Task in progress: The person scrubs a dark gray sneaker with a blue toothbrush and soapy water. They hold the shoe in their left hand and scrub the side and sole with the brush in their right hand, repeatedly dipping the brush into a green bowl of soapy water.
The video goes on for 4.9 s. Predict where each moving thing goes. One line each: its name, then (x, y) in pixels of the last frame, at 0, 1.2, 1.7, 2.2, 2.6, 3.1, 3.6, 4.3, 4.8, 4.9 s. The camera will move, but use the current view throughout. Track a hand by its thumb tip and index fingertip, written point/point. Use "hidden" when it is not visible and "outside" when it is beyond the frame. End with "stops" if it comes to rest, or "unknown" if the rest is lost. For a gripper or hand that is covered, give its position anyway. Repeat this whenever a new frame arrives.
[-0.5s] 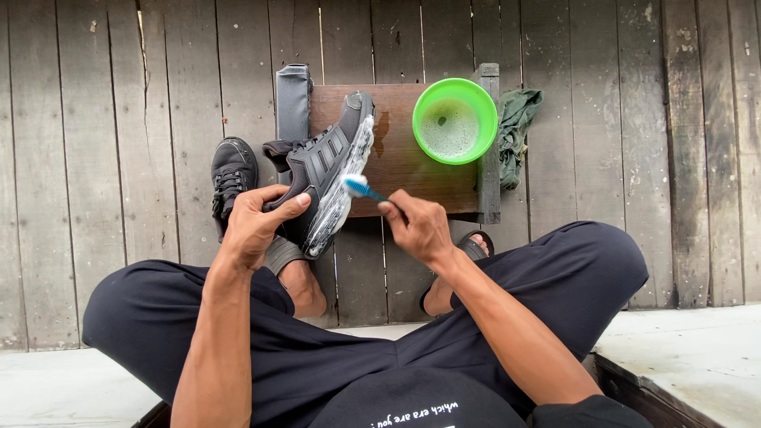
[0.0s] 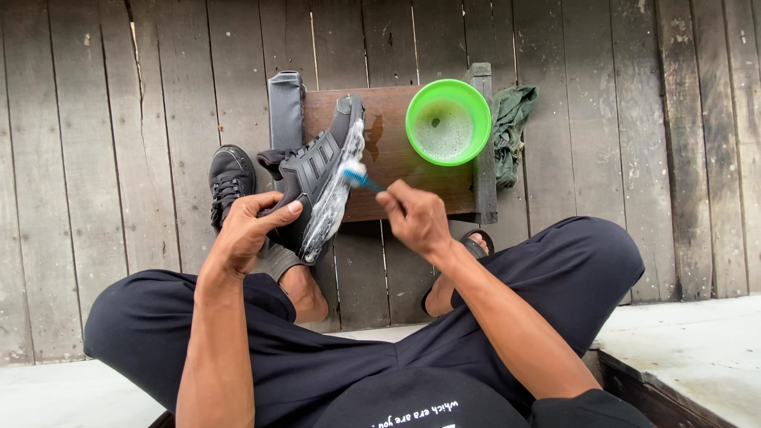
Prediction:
blue toothbrush: (372, 185) (380, 183) (382, 182) (392, 184) (387, 196) (394, 169) (391, 169) (394, 164) (379, 191) (373, 203)
left hand: (300, 208)/(295, 212) (302, 209)/(297, 213) (310, 215)/(308, 215) (308, 214)/(305, 214) (309, 214)/(306, 214) (304, 209)/(301, 207) (318, 208)/(302, 187) (318, 200)/(311, 199) (313, 194)/(310, 194) (312, 196)/(308, 195)
right hand: (379, 196)/(392, 204) (383, 194)/(399, 203) (387, 193)/(403, 201) (396, 195)/(412, 206) (392, 207)/(410, 216) (398, 181)/(414, 191) (397, 181)/(412, 195) (398, 174)/(408, 190) (382, 202)/(399, 213) (378, 214)/(396, 221)

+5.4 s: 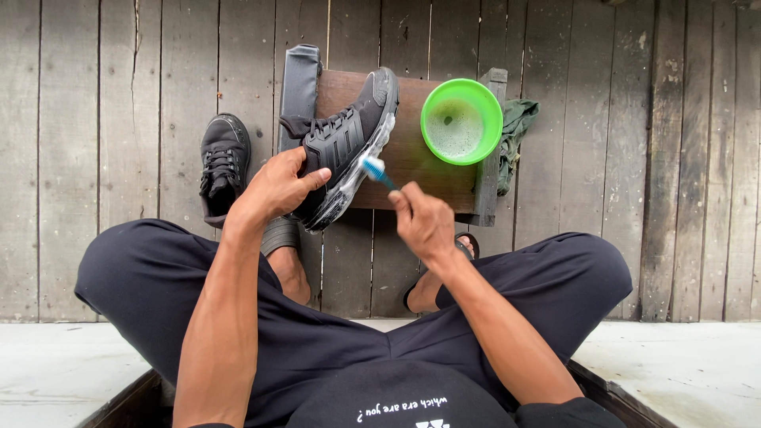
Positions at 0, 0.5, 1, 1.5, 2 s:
dark gray sneaker: (345, 145) (342, 147) (345, 145) (344, 143) (342, 127)
blue toothbrush: (389, 182) (362, 218) (371, 206) (358, 232) (411, 173)
left hand: (323, 174)/(315, 173) (322, 175)/(313, 177) (325, 175)/(319, 175) (324, 171)/(313, 171) (333, 153)/(326, 155)
right hand: (392, 196)/(404, 206) (372, 229)/(387, 236) (375, 217)/(391, 226) (366, 240)/(379, 247) (419, 185)/(416, 181)

